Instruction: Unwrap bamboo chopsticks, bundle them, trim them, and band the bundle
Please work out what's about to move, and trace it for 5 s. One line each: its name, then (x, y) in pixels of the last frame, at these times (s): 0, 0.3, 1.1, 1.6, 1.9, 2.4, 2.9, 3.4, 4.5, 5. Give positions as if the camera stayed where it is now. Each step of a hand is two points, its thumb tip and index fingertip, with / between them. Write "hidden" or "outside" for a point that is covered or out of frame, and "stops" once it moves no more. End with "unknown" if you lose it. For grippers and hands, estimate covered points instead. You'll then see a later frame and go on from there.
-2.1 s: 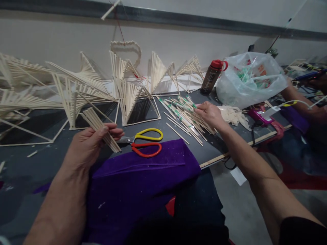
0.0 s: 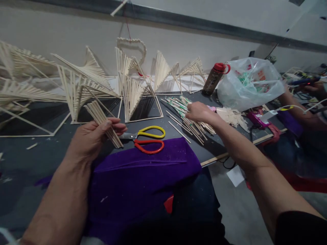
bundle of bamboo sticks: (105, 125) (106, 125) (104, 125) (100, 125) (94, 127) (93, 128) (100, 129) (103, 131) (107, 124) (104, 125)
bare bamboo stick: hidden hidden (195, 135) (187, 127) (137, 127) (112, 132) (108, 130) (110, 131) hidden hidden
left hand: (114, 121)/(118, 121) (116, 122)/(120, 122) (113, 121)/(118, 121) (109, 121)/(115, 120) (100, 121)/(110, 120) (99, 122)/(111, 123) (106, 127)/(117, 125) (110, 130)/(120, 130) (115, 124)/(119, 126) (113, 122)/(118, 121)
right hand: (188, 114)/(189, 115) (203, 115)/(205, 115) (183, 124)/(186, 125) (185, 120)/(186, 121) (149, 128)/(150, 130) (103, 120)/(105, 121) (103, 117)/(101, 117) (104, 123)/(104, 126) (105, 112)/(106, 115) (178, 98)/(179, 103)

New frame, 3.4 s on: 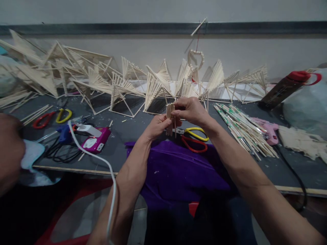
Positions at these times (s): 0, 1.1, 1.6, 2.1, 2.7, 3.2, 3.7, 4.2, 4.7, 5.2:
pile of wrapped and bare chopsticks: (246, 130) (246, 130) (246, 130) (246, 122) (236, 124) (234, 127) (231, 126) (230, 125) (231, 128) (231, 128)
left hand: (175, 119)/(178, 121) (179, 116)/(180, 118) (177, 114)/(178, 114) (178, 115)/(178, 115) (178, 115)/(178, 115) (181, 115)/(179, 115) (179, 114)/(178, 115) (181, 115)/(179, 115) stops
right hand: (174, 113)/(172, 115) (175, 105)/(175, 107) (236, 103)/(235, 108) (227, 137)/(229, 134) (238, 124)/(240, 123) (251, 124)/(248, 127) (258, 129)/(257, 128) (236, 132)/(234, 132) (272, 128)/(275, 128) (290, 131)/(293, 130)

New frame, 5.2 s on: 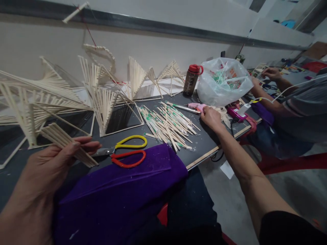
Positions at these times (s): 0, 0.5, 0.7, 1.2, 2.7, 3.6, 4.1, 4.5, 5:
plastic-wrapped chopstick pair: (184, 108) (177, 106) (178, 104) hidden hidden hidden hidden hidden hidden
right hand: (204, 113)/(205, 111) (187, 110)/(188, 110) (187, 112)/(187, 113) (174, 123)/(174, 124) (183, 122)/(181, 119) (182, 122)/(180, 121) (185, 117)/(184, 117) (190, 115)/(189, 117) (182, 126)/(180, 124)

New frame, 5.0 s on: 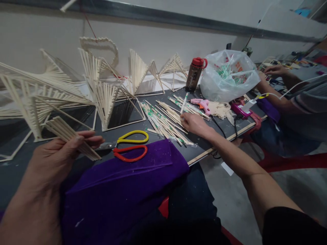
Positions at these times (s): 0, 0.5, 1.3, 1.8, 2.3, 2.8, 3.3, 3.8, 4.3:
bundle of bamboo sticks: (74, 139) (74, 139) (73, 139) (74, 139) (60, 144) (45, 154) (60, 151) (68, 148) (61, 150)
pile of wrapped and bare chopsticks: (169, 121) (168, 120) (168, 120) (163, 130) stops
bare bamboo stick: hidden hidden hidden (180, 126) (160, 132) (59, 149) (59, 142) (60, 138) (53, 139)
left hand: (90, 135)/(94, 134) (91, 135)/(96, 134) (92, 135)/(96, 134) (92, 136)/(95, 135) (67, 140)/(83, 135) (52, 149)/(73, 141) (66, 145)/(83, 143) (76, 144)/(88, 140) (75, 144)/(86, 138)
right hand: (183, 122)/(181, 120) (192, 114)/(191, 115) (188, 117)/(184, 113) (187, 124)/(188, 124) (174, 125)/(173, 124) (48, 130)/(61, 131) (45, 125)/(53, 129) (50, 127)/(49, 133) (45, 135)/(49, 137)

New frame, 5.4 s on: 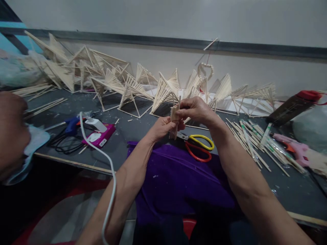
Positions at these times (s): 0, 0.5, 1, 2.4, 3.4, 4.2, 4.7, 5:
bundle of bamboo sticks: (174, 122) (174, 123) (175, 123) (159, 117) (163, 123) (163, 124) (167, 116) (176, 119)
bare bamboo stick: (178, 117) (177, 116) (178, 117) hidden (167, 113) (167, 116) hidden hidden
left hand: (181, 123)/(183, 122) (181, 125)/(183, 122) (179, 128)/(184, 125) (161, 111)/(164, 111) (170, 122)/(172, 123) (172, 125)/(173, 124) (169, 107)/(172, 108) (180, 114)/(183, 116)
right hand: (176, 115)/(177, 117) (174, 116)/(176, 118) (173, 119)/(173, 119) (164, 130)/(168, 135) (172, 129)/(168, 123) (161, 118)/(164, 123) (178, 113)/(178, 126) (175, 135)/(174, 142)

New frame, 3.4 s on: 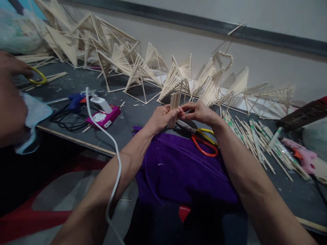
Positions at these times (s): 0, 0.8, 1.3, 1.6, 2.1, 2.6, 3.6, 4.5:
bundle of bamboo sticks: (174, 111) (175, 112) (179, 103) (188, 108) (185, 110) (192, 118) (192, 121) (194, 120)
left hand: (182, 110)/(183, 112) (184, 113)/(184, 113) (183, 94)/(186, 96) (194, 103)/(196, 106) (195, 105)/(194, 109) (203, 115)/(200, 119) (203, 117)/(201, 121) (204, 117)/(201, 121)
right hand: (182, 118)/(177, 112) (175, 104)/(175, 110) (194, 101)/(189, 116) (187, 125)/(183, 132) (189, 123)/(187, 126) (195, 106)/(194, 109) (195, 108)/(196, 113) (198, 108)/(198, 113)

